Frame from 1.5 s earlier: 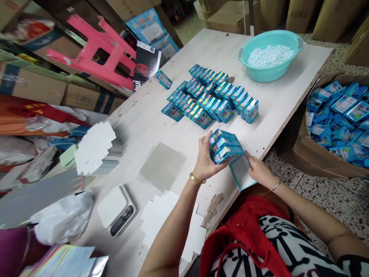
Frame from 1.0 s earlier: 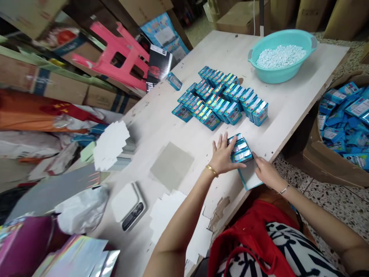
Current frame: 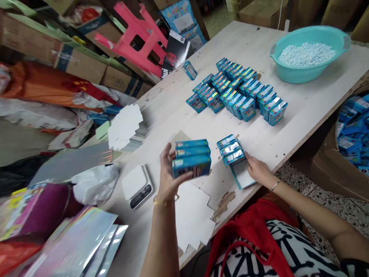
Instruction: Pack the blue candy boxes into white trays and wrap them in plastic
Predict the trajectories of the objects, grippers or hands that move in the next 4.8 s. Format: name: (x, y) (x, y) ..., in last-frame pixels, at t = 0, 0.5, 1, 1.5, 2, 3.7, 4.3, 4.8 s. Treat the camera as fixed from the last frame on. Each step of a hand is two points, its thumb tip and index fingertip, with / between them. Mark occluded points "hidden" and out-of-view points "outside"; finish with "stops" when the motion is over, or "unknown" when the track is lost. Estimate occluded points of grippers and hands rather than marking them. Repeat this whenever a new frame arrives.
blue and white cardboard tray: (239, 169) (227, 174) (225, 172) (225, 172) (225, 173) (225, 173) (225, 173) (215, 192)
bunch of three blue candy boxes: (231, 150) (219, 155) (217, 155) (216, 153) (216, 153) (216, 153) (216, 153) (201, 177)
bunch of three blue candy boxes: (192, 158) (229, 180) (230, 175) (228, 179) (228, 179) (228, 179) (228, 179) (215, 208)
clear plastic wrapping bag: (181, 154) (181, 154) (181, 154) (181, 154) (178, 151) (263, 156) (255, 142) (244, 150)
left hand: (195, 170)/(172, 142) (232, 193)/(222, 169) (241, 187)/(234, 164) (200, 176)/(199, 169) (186, 153)/(188, 155) (264, 176)/(271, 173) (193, 170)/(202, 162) unknown
right hand: (250, 165)/(244, 152) (240, 169)/(235, 159) (242, 174)/(233, 163) (240, 174)/(236, 159) (248, 174)/(248, 166) (268, 166)/(265, 170) (253, 157)/(248, 159) (240, 165)/(242, 168)

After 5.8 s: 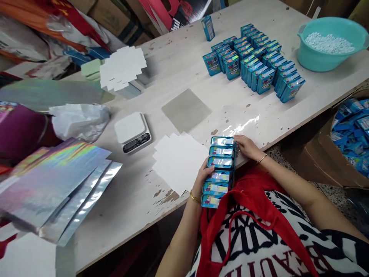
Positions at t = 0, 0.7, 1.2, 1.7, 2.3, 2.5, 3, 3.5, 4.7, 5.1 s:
blue and white cardboard tray: (226, 174) (230, 161) (227, 161) (224, 161) (224, 161) (224, 161) (224, 161) (224, 161) (227, 135) (227, 133)
bunch of three blue candy boxes: (221, 153) (233, 141) (229, 142) (225, 141) (225, 141) (225, 141) (225, 141) (225, 141) (240, 122) (240, 122)
bunch of three blue candy boxes: (216, 189) (226, 174) (223, 175) (222, 174) (222, 174) (222, 174) (222, 174) (222, 174) (213, 128) (213, 129)
clear plastic wrapping bag: (240, 129) (235, 118) (238, 120) (237, 112) (231, 113) (228, 116) (225, 121) (226, 131) (226, 126) (228, 126)
left hand: (215, 167)/(218, 155) (228, 153)/(226, 143) (222, 136)/(222, 130) (220, 133)/(216, 136) (215, 131)/(211, 142) (215, 139)/(212, 147) (215, 145)/(214, 150) (213, 157)/(211, 162) (189, 131)/(201, 131) (206, 138)/(210, 134)
right hand: (235, 142)/(229, 142) (243, 131)/(233, 127) (245, 135)/(242, 132) (242, 132)/(241, 136) (235, 136)/(236, 141) (235, 140)/(235, 143) (243, 140)/(246, 142) (240, 156)/(242, 158) (255, 121)/(259, 128) (256, 118)/(261, 127)

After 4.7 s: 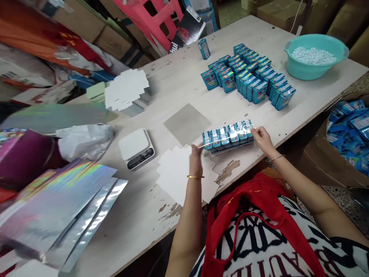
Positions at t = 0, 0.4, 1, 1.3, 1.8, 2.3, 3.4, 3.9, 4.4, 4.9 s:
blue and white cardboard tray: (229, 145) (230, 144) (234, 143) (234, 142) (233, 142) outside (196, 264) (197, 258) outside hidden
bunch of three blue candy boxes: (240, 132) (240, 132) (245, 132) (245, 131) (243, 131) outside (191, 252) (193, 251) outside hidden
bunch of three blue candy boxes: (216, 139) (216, 140) (220, 138) (220, 138) (216, 141) outside outside (190, 275) outside hidden
clear plastic wrapping bag: (228, 136) (229, 136) (233, 136) (233, 135) (233, 134) outside (195, 261) (195, 257) outside hidden
left hand: (194, 144)/(204, 143) (209, 148)/(212, 144) (214, 148)/(217, 145) (213, 147)/(216, 143) (204, 136)/(204, 146) outside unknown
right hand: (254, 130)/(258, 136) (255, 127)/(260, 135) (260, 126)/(263, 134) (261, 124)/(261, 132) (255, 117)/(261, 123) outside/(162, 261) (186, 253)/(189, 245) (189, 256)/(191, 250) outside (224, 217)/(226, 215)

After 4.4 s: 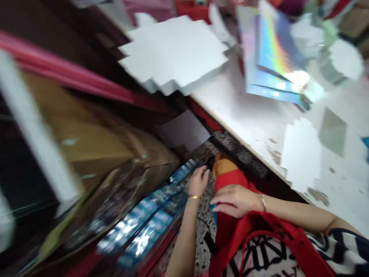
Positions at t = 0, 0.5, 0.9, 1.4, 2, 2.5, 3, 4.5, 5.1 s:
foldable white and blue cardboard tray: (302, 154) (302, 154) (307, 160) (308, 185) (312, 185) (318, 187) (318, 184) (322, 179) (320, 178)
left hand: (215, 169)/(214, 165) (294, 192)/(297, 178) (315, 182)/(306, 179) (309, 233)/(314, 218) (304, 206)/(304, 206) (317, 206)/(308, 205) (321, 208)/(315, 206) (319, 214)/(331, 195) (323, 211)/(322, 203)
right hand: (215, 211)/(211, 207) (330, 236)/(319, 232) (339, 218)/(334, 206) (325, 225)/(318, 216) (333, 226)/(323, 217) (331, 221)/(322, 210) (325, 219)/(318, 208) (315, 208)/(313, 198) (320, 207)/(311, 203)

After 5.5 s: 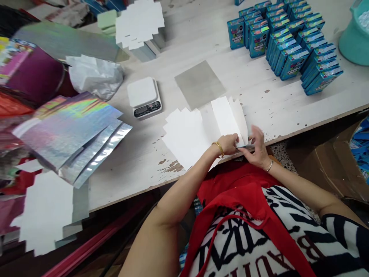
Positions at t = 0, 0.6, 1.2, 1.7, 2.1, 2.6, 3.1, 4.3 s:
foldable white and blue cardboard tray: (229, 123) (241, 139) (242, 140) (245, 141) (245, 138) (244, 129) stops
left hand: (236, 149)/(239, 144) (233, 119)/(234, 120) (234, 125)/(234, 125) (233, 124)/(234, 126) (235, 124)/(235, 123) (241, 135)/(239, 137) (243, 144)/(244, 132) (241, 139)/(240, 137)
right hand: (240, 146)/(244, 128) (257, 136)/(250, 127) (259, 129)/(254, 129) (256, 125)/(252, 127) (257, 123)/(251, 123) (253, 124)/(250, 112) (259, 135)/(253, 131) (255, 138)/(258, 135)

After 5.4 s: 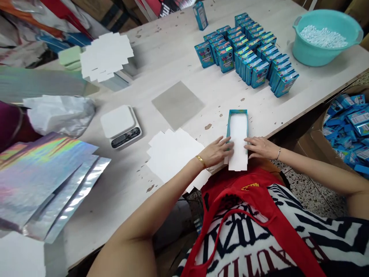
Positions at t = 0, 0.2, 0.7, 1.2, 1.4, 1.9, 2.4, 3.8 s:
foldable white and blue cardboard tray: (238, 138) (239, 138) (238, 133) (237, 132) (236, 128) (235, 128) (236, 127) (274, 130)
left hand: (224, 153)/(232, 151) (233, 156)/(232, 156) (241, 151)/(237, 154) (241, 150)/(242, 150) (239, 150)/(241, 141) (244, 150)/(243, 149) (244, 149)/(242, 152) (288, 96)/(292, 72)
right hand: (248, 157)/(245, 147) (247, 157)/(248, 149) (250, 148)/(245, 148) (253, 154)/(245, 148) (248, 146)/(244, 144) (248, 148)/(244, 146) (245, 149)/(247, 148) (284, 141)/(285, 130)

